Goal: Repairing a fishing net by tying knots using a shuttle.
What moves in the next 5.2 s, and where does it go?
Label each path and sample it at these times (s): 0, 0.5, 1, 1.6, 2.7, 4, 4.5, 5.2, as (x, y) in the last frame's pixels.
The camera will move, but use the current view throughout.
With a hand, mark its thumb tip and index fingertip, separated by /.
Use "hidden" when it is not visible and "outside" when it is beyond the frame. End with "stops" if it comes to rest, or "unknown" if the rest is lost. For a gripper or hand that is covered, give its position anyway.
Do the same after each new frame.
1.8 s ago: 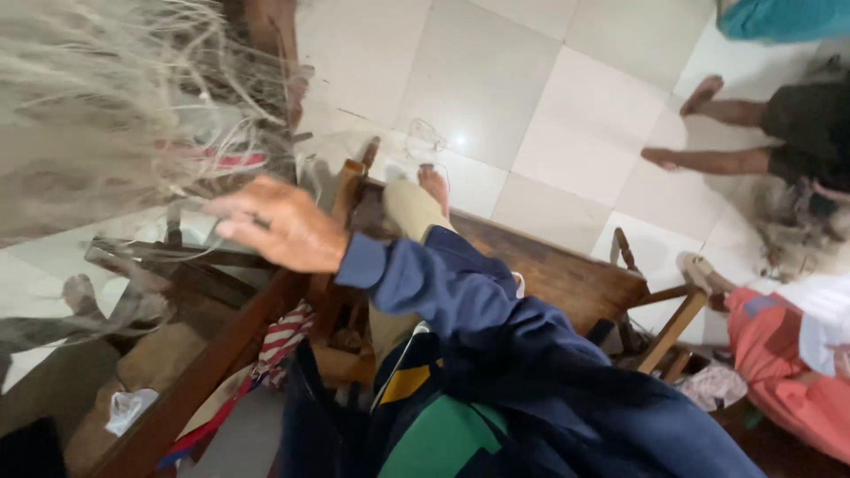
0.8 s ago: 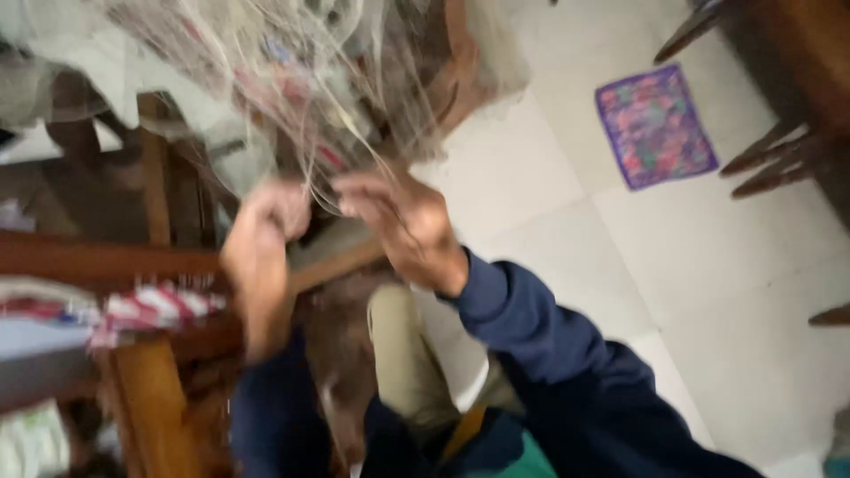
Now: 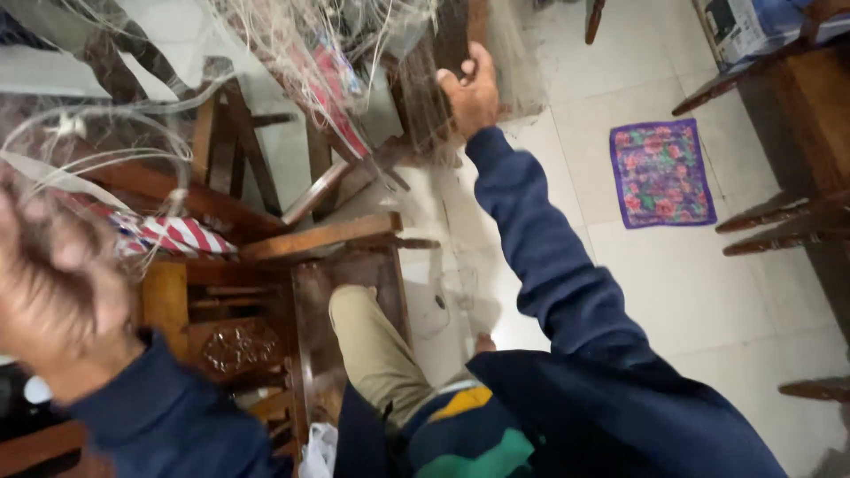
tangled fishing net with white cord: (345, 53) (351, 28) (398, 42) (397, 97) (392, 29) outside (380, 13) (412, 18)
right hand: (438, 76)/(458, 50) outside/(457, 22) (488, 123)/(488, 122) (497, 252)/(501, 249) (788, 90)/(705, 89) unknown

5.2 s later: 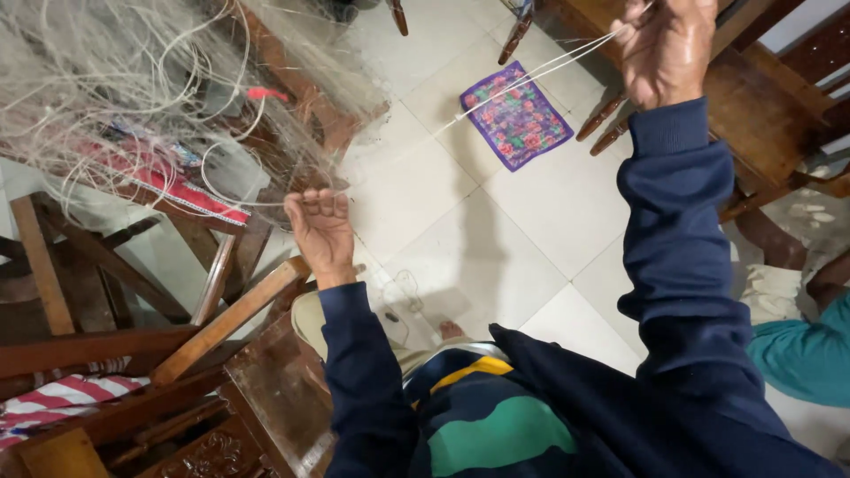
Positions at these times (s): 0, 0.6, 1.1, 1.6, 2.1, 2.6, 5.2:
tangled fishing net with white cord: (166, 80) (177, 134) (150, 118) (152, 113) (148, 86) (129, 104) hidden
left hand: (288, 201)/(297, 197) (163, 254)/(171, 258) (144, 328)/(154, 329) (141, 342)/(146, 337) outside/(23, 419) (45, 400)/(18, 393) unknown
right hand: outside outside outside (623, 27)/(622, 32) (670, 11)/(664, 23) (558, 101)/(548, 108) unknown

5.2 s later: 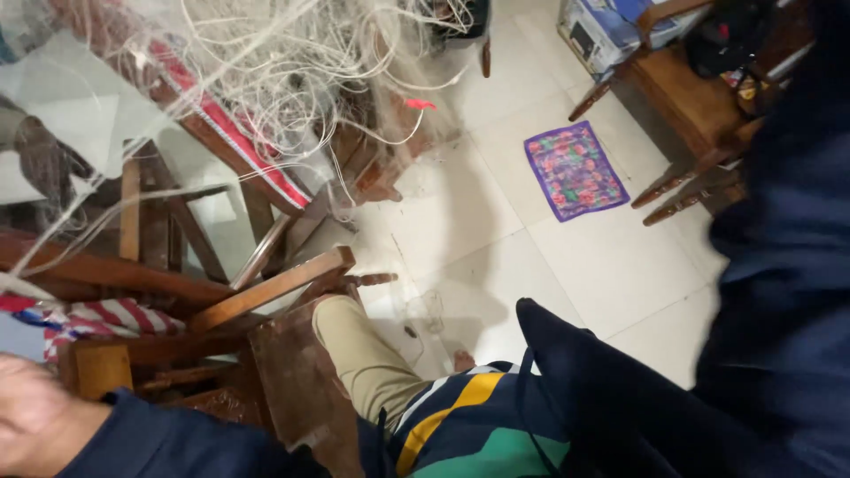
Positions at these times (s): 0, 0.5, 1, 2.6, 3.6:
tangled fishing net with white cord: hidden (264, 54) (282, 113) (332, 151) (375, 118)

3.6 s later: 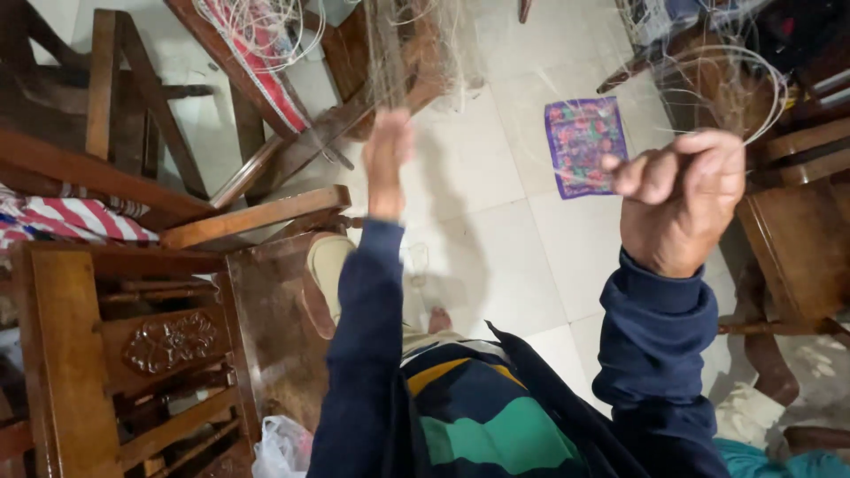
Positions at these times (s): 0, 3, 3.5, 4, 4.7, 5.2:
tangled fishing net with white cord: (405, 46) (401, 58) (322, 87) (260, 92) (235, 97) (293, 107)
left hand: (388, 116)/(392, 106) (117, 106)/(116, 129) (88, 118)/(109, 112) (91, 108)/(108, 112) (25, 94)/(40, 94) (57, 50)/(76, 55)

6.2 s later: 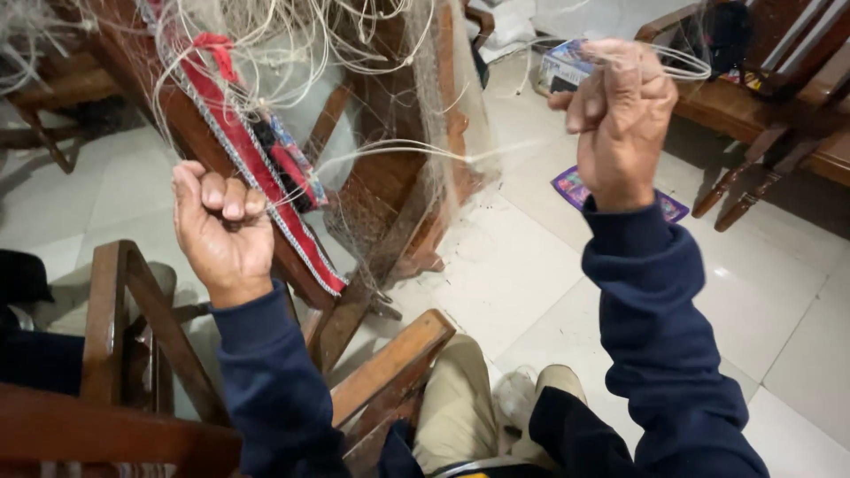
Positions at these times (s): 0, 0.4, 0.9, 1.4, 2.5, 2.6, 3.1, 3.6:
tangled fishing net with white cord: (398, 100) (389, 134) (422, 122) (425, 78) (378, 129) (381, 117) (365, 145) (371, 150)
left hand: (179, 173)/(195, 172) (173, 169)/(193, 166) (182, 162)/(200, 163) (185, 161)/(188, 181) (254, 160)/(262, 160) (236, 148)/(246, 146) (177, 147)/(176, 119) (255, 188)/(249, 136)
right hand: (621, 61)/(591, 51) (604, 47)/(608, 111) (675, 64)/(622, 67) (718, 71)/(678, 50) (645, 89)/(649, 106) (622, 94)/(618, 106) (587, 120)/(585, 130) (585, 143)/(584, 159)

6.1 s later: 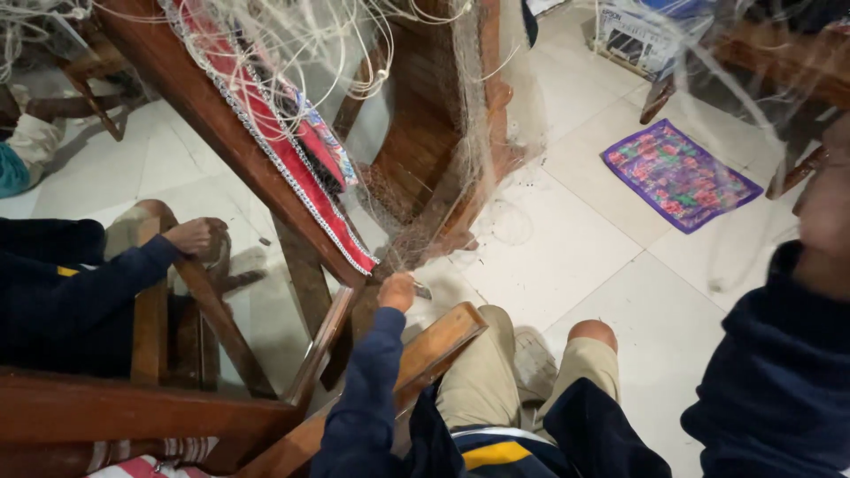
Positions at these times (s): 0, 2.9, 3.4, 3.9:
tangled fishing net with white cord: (445, 113) (508, 82) (476, 103) (447, 109)
left hand: (413, 274)/(415, 278) (342, 57)/(367, 54) (265, 80)/(280, 74) (205, 111)/(234, 127)

